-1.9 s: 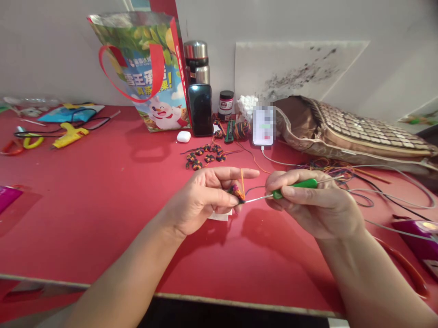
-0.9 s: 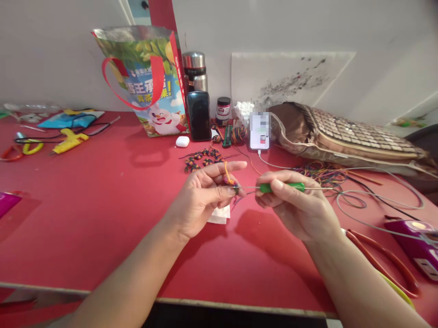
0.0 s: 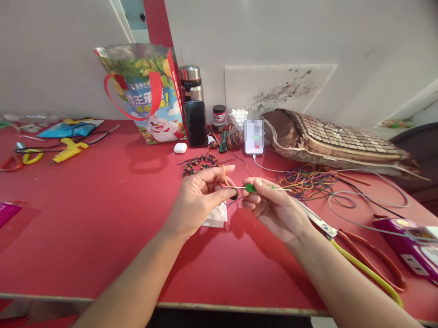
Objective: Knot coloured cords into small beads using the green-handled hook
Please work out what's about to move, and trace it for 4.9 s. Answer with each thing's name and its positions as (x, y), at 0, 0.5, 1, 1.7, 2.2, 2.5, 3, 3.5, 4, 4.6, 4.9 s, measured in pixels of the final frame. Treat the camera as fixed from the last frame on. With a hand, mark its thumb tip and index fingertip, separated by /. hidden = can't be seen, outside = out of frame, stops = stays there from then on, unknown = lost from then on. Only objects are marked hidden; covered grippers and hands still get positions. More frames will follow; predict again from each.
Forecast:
green-handled hook: (256, 188) (249, 195) (260, 193) (257, 186) (250, 190) (252, 189) (251, 184) (254, 184) (263, 184) (257, 190) (259, 190)
knotted cord bead with trailing coloured cords: (233, 193) (237, 200) (237, 194) (242, 190) (239, 194) (238, 192) (233, 187) (228, 182) (231, 171) (226, 179) (227, 180)
left hand: (246, 192)/(236, 169) (253, 199)/(242, 175) (245, 192)/(240, 170) (249, 191)/(240, 171) (247, 192)/(236, 167) (241, 190)/(236, 170) (238, 187)/(232, 171) (239, 185)/(234, 165) (233, 165)/(225, 154) (233, 174)/(224, 154) (233, 173)/(228, 152)
right hand: (253, 181)/(247, 182) (253, 185)/(247, 187) (256, 186)/(246, 189) (260, 178)/(251, 181) (254, 180)/(245, 183) (254, 177)/(245, 182) (254, 177)/(239, 178) (262, 170)/(243, 175) (254, 175)/(245, 165) (253, 188)/(245, 175) (253, 188)/(245, 175)

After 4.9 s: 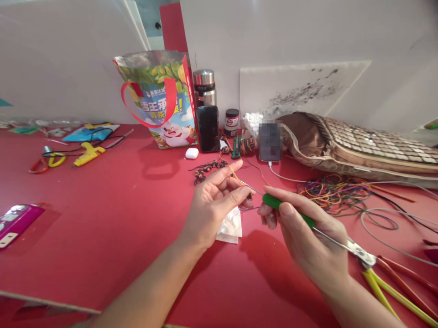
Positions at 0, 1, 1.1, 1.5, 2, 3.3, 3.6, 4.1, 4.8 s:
green-handled hook: (287, 210) (278, 218) (277, 222) (284, 220) (293, 219) (304, 219) (303, 219) (303, 221) (291, 219)
knotted cord bead with trailing coloured cords: (247, 194) (249, 198) (251, 199) (245, 198) (242, 198) (236, 203) (234, 204) (233, 206) (234, 217)
left hand: (255, 187)/(247, 161) (258, 192)/(247, 161) (260, 192)/(249, 163) (251, 193)/(247, 167) (250, 195)/(250, 166) (240, 202)/(257, 179) (236, 200)/(257, 179) (235, 204)/(256, 186) (234, 214)/(272, 204)
right hand: (279, 205)/(270, 190) (267, 213)/(255, 192) (265, 218)/(257, 191) (270, 216)/(263, 198) (278, 215)/(270, 201) (290, 211)/(277, 207) (292, 210)/(281, 203) (286, 213)/(278, 209) (289, 209)/(278, 211)

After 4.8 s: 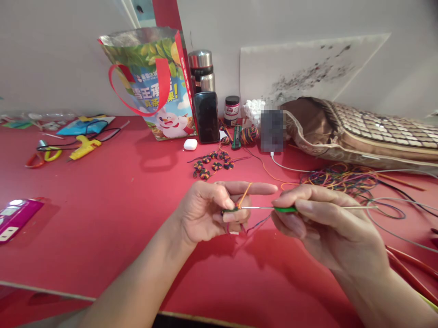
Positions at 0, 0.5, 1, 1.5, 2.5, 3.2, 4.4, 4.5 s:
green-handled hook: (294, 210) (307, 225) (308, 215) (305, 209) (290, 201) (294, 206) (304, 210) (300, 219)
knotted cord bead with trailing coloured cords: (233, 209) (235, 196) (232, 199) (232, 203) (233, 199) (232, 196) (248, 199) (252, 202)
left hand: (233, 206)/(274, 194) (238, 191)/(256, 168) (235, 197)/(260, 173) (237, 201)/(260, 177) (238, 197)/(259, 172) (237, 193)/(254, 172) (255, 192)/(266, 167) (259, 193)/(269, 168)
right hand: (293, 199)/(281, 201) (282, 217)/(269, 205) (290, 204)/(282, 202) (287, 198)/(280, 199) (286, 190)/(277, 196) (286, 195)/(280, 196) (310, 195)/(279, 205) (272, 199)/(268, 195)

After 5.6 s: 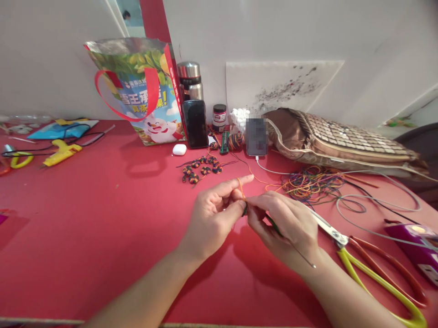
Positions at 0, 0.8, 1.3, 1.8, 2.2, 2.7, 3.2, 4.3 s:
green-handled hook: (274, 224) (279, 215) (280, 211) (281, 207) (281, 206) (280, 209) (279, 203) (297, 195)
knotted cord bead with trailing coloured cords: (245, 208) (249, 202) (250, 203) (250, 201) (250, 200) (250, 203) (250, 202) (237, 188)
left hand: (251, 199)/(259, 180) (255, 196)/(254, 198) (256, 201)/(249, 200) (257, 195)/(248, 199) (255, 192)/(246, 198) (257, 196)/(247, 200) (258, 197)/(248, 200) (242, 183)/(239, 181)
right hand: (252, 203)/(247, 210) (256, 200)/(253, 208) (253, 199)/(253, 208) (248, 195)/(253, 204) (249, 193)/(250, 200) (252, 198)/(251, 207) (247, 196)/(251, 198) (282, 181)/(276, 181)

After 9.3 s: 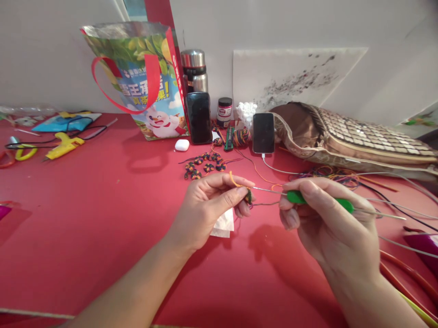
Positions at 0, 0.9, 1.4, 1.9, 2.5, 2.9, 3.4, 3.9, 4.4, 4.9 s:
green-handled hook: (319, 201) (315, 203) (313, 199) (306, 205) (299, 201) (293, 202) (301, 212) (272, 236) (283, 227) (270, 234)
knotted cord bead with trailing coloured cords: (248, 196) (248, 199) (250, 206) (243, 196) (244, 197) (245, 200) (245, 201) (228, 198) (232, 190) (225, 186)
left hand: (256, 189)/(255, 188) (256, 190)/(254, 192) (257, 197)/(255, 197) (255, 186)/(253, 187) (249, 179)/(253, 185) (248, 176)/(248, 189) (247, 174)/(243, 191) (237, 169)/(232, 189) (243, 168)/(234, 181) (226, 156)/(228, 170)
right hand: (298, 182)/(291, 188) (294, 184)/(287, 190) (292, 183)/(283, 192) (288, 199)/(282, 192) (290, 190)/(279, 187) (281, 190)/(273, 189) (278, 206)/(274, 193) (254, 226)/(244, 212) (257, 214)/(247, 206) (251, 210)/(227, 200)

